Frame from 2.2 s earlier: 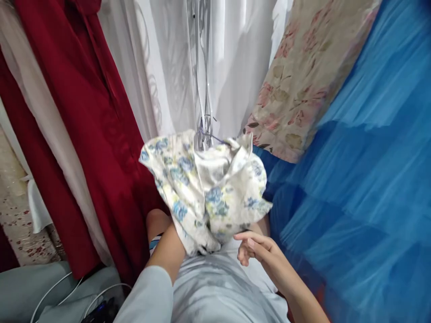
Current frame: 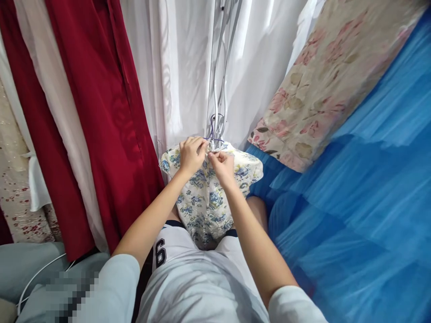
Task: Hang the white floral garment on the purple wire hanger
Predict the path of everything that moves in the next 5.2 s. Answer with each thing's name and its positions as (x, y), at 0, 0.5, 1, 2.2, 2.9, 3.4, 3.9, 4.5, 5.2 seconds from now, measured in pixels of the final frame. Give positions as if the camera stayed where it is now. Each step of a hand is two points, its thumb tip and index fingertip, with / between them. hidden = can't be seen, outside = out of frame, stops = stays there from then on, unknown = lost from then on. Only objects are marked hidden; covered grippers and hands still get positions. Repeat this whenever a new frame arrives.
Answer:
white garment with blue floral print: (209, 193) (214, 190) (213, 228) (207, 188) (213, 186) (157, 209) (217, 183) (214, 197) (223, 192)
purple wire hanger: (214, 146) (214, 146) (214, 146) (214, 146) (209, 137) (172, 174) (231, 143) (221, 157) (230, 142)
left hand: (208, 145)/(209, 149) (173, 165)/(174, 165) (216, 185)/(218, 188) (171, 150)/(174, 149) (187, 145)/(189, 143) (205, 148)/(199, 154) (181, 154)/(186, 154) (185, 196)/(184, 194) (214, 219)/(213, 214)
right hand: (210, 155)/(214, 163) (209, 180)/(212, 187) (220, 192)/(217, 199) (230, 152)/(232, 157) (253, 133)/(250, 141) (203, 192)/(209, 149) (249, 166)/(258, 143) (221, 207)/(220, 211) (218, 215)/(218, 223)

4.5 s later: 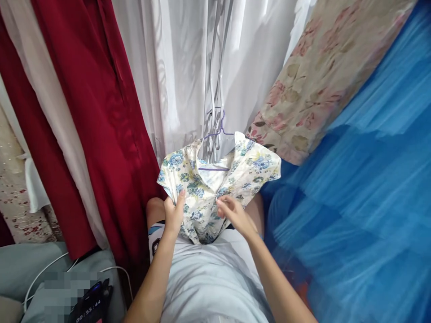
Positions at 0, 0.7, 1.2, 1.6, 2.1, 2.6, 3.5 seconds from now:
white garment with blue floral print: (212, 190) (221, 186) (220, 181) (218, 188) (218, 187) (234, 223) (197, 187)
left hand: (184, 191)/(183, 189) (213, 212)/(212, 207) (234, 222)/(236, 220) (228, 146)/(230, 148) (175, 165)/(176, 169) (247, 185)/(248, 188) (181, 148)/(186, 146)
right hand: (219, 200)/(219, 204) (216, 208)/(217, 216) (233, 138)/(231, 142) (231, 146)/(230, 155) (218, 177)/(221, 184) (236, 213)/(235, 215) (229, 172)/(225, 172)

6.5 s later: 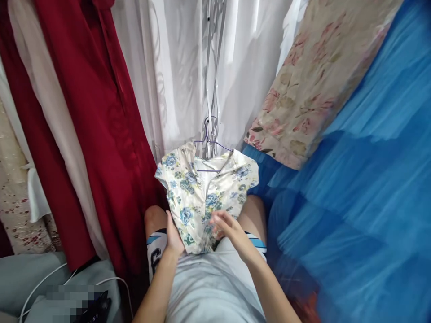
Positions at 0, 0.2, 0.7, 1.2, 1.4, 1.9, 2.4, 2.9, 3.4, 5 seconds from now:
white garment with blue floral print: (205, 196) (199, 190) (204, 191) (205, 186) (205, 190) (207, 197) (203, 185) (220, 200) (214, 222) (205, 194)
left hand: (189, 211)/(193, 205) (197, 223)/(193, 211) (201, 215)/(197, 208) (214, 219)/(214, 218) (208, 228)/(210, 228) (208, 164)/(210, 157) (164, 139)/(167, 142) (190, 189)/(190, 193) (214, 192)/(212, 181) (180, 147)/(176, 148)
right hand: (214, 216)/(210, 215) (204, 203)/(209, 210) (208, 211)/(210, 222) (212, 154)/(214, 161) (216, 153)/(217, 160) (216, 156)/(215, 162) (215, 182)/(214, 187) (239, 186)/(240, 193) (213, 204)/(212, 207) (241, 151)/(244, 160)

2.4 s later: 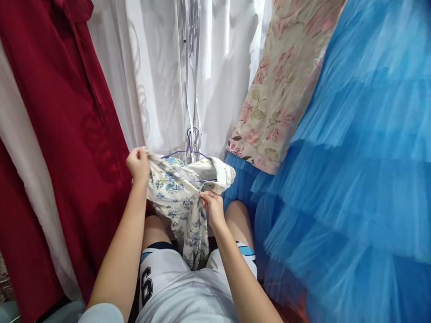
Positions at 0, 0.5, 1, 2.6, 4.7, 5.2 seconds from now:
white garment with blue floral print: (189, 197) (206, 211) (202, 235) (192, 206) (197, 207) (199, 204)
left hand: (145, 152)/(148, 155) (176, 202)/(177, 207) (199, 203)/(197, 192) (163, 159)/(159, 161) (154, 194)/(166, 190) (191, 223)/(188, 213)
right hand: (201, 193)/(200, 198) (223, 194)/(225, 201) (199, 217)/(198, 219) (222, 160)/(226, 168) (209, 151)/(203, 149) (205, 223)/(206, 224)

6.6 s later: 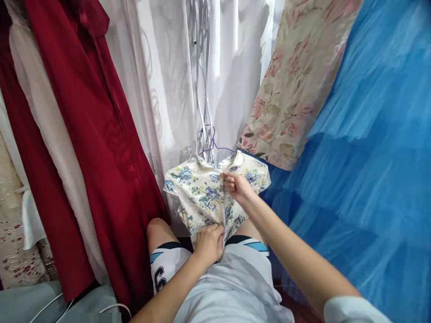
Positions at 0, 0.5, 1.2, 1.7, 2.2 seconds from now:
white garment with blue floral print: (215, 193) (216, 202) (216, 206) (241, 199) (243, 243)
left hand: (220, 236)/(225, 238) (213, 160)/(217, 158) (183, 184)/(183, 190) (234, 204)/(238, 208) (232, 232)/(235, 243)
right hand: (223, 170)/(225, 175) (220, 158)/(223, 164) (222, 198)/(225, 203) (233, 221)/(234, 205) (240, 230)/(244, 235)

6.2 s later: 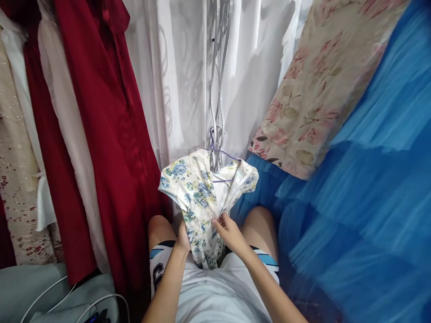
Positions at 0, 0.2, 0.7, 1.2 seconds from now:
right hand: (214, 220)/(219, 225) (216, 222)/(222, 232) (219, 228)/(218, 239) (222, 194)/(232, 201)

